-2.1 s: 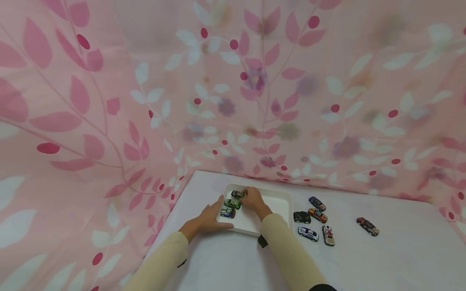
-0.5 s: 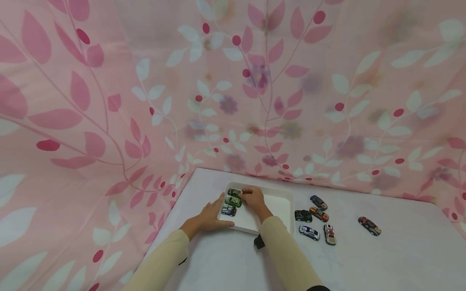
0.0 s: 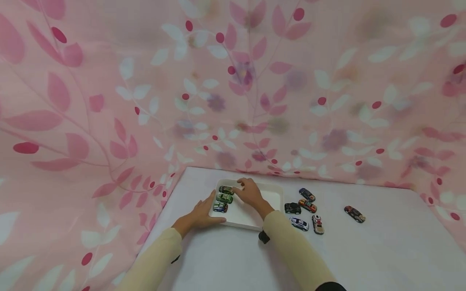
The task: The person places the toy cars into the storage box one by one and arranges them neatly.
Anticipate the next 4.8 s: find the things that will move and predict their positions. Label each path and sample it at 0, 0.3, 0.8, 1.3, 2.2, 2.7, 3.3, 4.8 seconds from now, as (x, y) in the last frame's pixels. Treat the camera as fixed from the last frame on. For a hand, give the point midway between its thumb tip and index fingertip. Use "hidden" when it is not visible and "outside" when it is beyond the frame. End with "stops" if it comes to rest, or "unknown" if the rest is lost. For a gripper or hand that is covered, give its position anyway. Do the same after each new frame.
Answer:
right hand: (233, 187) (243, 179) (280, 178) (311, 183) (335, 180) (310, 184) (290, 202) (291, 206)

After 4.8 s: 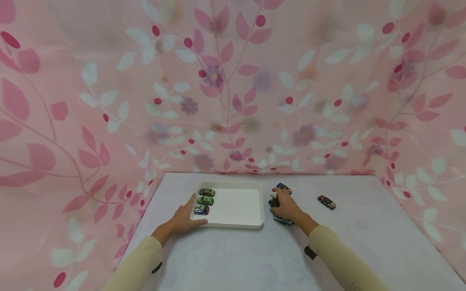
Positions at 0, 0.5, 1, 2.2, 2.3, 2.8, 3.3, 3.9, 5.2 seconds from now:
dark green toy tank: (275, 202) (276, 202) (277, 193) (258, 193) (256, 194) (245, 199) (236, 205) (226, 208) (224, 209)
right hand: (270, 201) (274, 204) (273, 193) (255, 196) (253, 197) (243, 203) (235, 209) (226, 212) (225, 213)

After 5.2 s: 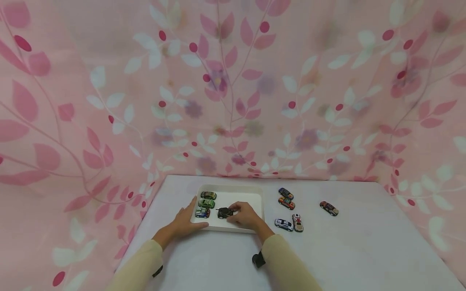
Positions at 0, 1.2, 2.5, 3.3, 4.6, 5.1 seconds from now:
right hand: (226, 216) (226, 215) (227, 206) (228, 204) (268, 191) (292, 196)

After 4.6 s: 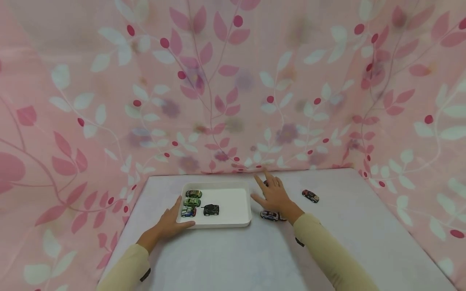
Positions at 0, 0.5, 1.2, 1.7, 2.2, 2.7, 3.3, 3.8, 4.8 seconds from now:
white and blue toy car: (269, 215) (269, 215) (269, 215) (269, 215) (269, 215) (268, 216) (267, 216) (266, 211) (258, 188)
right hand: (252, 185) (276, 188) (285, 195) (271, 205) (268, 214) (263, 219) (265, 219) (265, 215) (257, 191)

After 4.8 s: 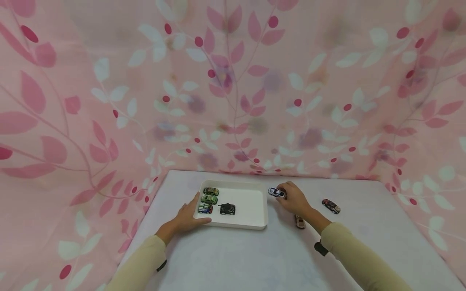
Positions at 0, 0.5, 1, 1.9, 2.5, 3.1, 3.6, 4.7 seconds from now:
white and blue toy car: (277, 192) (268, 187) (256, 187) (240, 193) (238, 195) (233, 198) (232, 200) (229, 201)
right hand: (276, 195) (267, 190) (254, 188) (238, 197) (236, 199) (234, 199) (233, 200) (230, 201)

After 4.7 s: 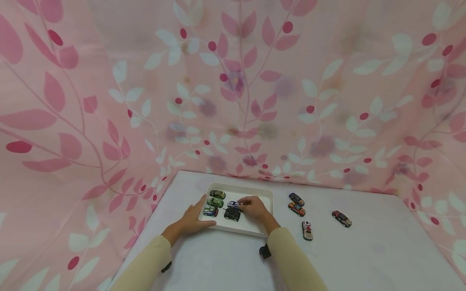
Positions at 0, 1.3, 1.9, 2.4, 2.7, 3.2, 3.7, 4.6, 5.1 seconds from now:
right hand: (236, 206) (238, 197) (256, 186) (283, 187) (293, 188) (301, 192) (303, 189) (297, 201) (297, 202)

